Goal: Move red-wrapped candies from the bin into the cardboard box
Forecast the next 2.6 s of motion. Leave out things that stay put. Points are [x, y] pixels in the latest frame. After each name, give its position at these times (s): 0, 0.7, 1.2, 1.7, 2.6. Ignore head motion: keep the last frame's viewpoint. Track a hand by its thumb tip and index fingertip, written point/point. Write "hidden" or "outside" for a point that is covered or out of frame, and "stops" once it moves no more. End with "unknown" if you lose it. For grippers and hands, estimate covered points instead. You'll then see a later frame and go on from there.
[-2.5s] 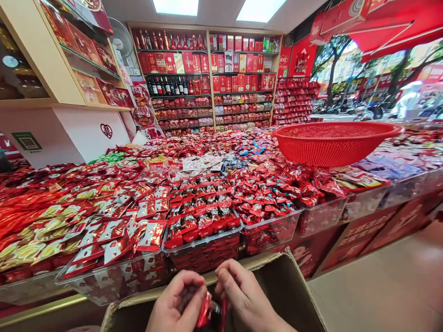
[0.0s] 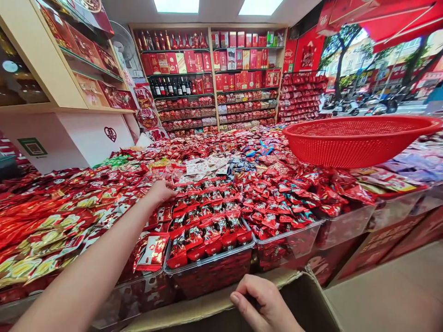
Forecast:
red and black wrapped candy: hidden hidden hidden [211, 327] [213, 307]
left hand: [179, 188]/[178, 187] [206, 308]/[209, 312] unknown
right hand: [234, 294]/[241, 307] [233, 297]/[240, 311] [234, 301]/[241, 316] [227, 320]/[222, 308] outside/[222, 312]

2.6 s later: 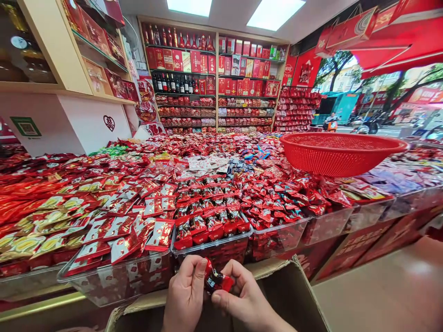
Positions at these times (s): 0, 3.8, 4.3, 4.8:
right hand: [212, 300]/[223, 287] [216, 269]/[224, 286] [217, 273]/[226, 291] [219, 274]/[224, 296]

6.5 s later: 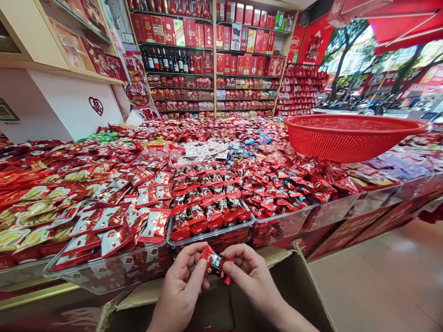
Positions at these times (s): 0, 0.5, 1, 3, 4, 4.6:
red and black wrapped candy: [216, 264] [217, 277] [208, 204] hidden hidden hidden
left hand: [208, 260]/[208, 248] [207, 265]/[207, 253] [198, 264]/[204, 257] [205, 287]/[218, 278] [212, 264]/[213, 251] [204, 265]/[204, 246]
right hand: [225, 266]/[226, 260] [225, 273]/[233, 269] [215, 207]/[223, 207] [218, 320]/[235, 324] [218, 248]/[229, 266] [222, 249]/[230, 265]

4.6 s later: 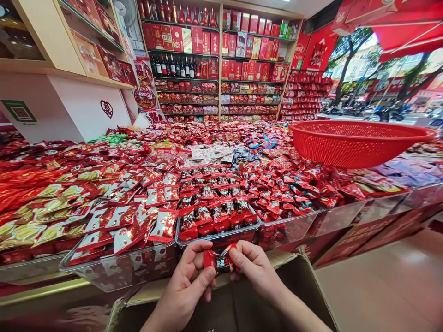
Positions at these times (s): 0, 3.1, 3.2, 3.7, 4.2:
red and black wrapped candy: hidden hidden [213, 283] [216, 276] [215, 264]
left hand: [212, 265]/[211, 247] [197, 262]/[213, 266] [200, 264]/[218, 267] [211, 256]/[213, 253] [200, 253]/[221, 257]

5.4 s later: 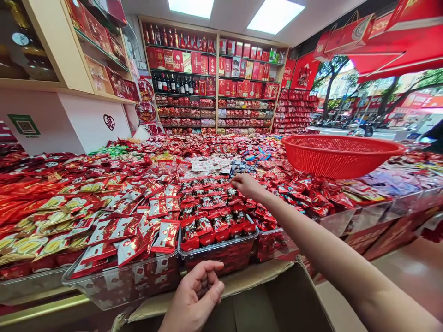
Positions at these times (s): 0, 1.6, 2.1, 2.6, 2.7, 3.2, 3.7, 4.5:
red and black wrapped candy: hidden hidden hidden [213, 281] [207, 283] [215, 285] [219, 286] [216, 293]
left hand: [225, 281]/[224, 268] [225, 279]/[225, 273] [204, 270]/[220, 272] [208, 265]/[211, 265] [212, 263]/[213, 266] [207, 259]/[207, 283] [209, 261]/[212, 276] [210, 261]/[213, 279]

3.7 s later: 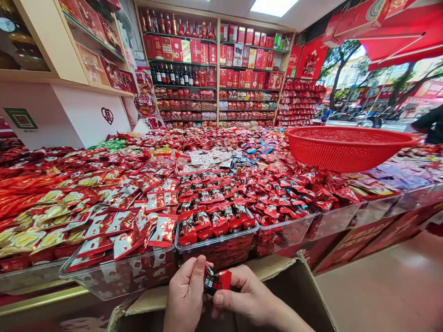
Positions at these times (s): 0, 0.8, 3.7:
left hand: [206, 256]/[210, 270] [206, 256]/[210, 274] [189, 261]/[209, 268]
right hand: [214, 301]/[214, 318] [220, 280]/[221, 305] unknown

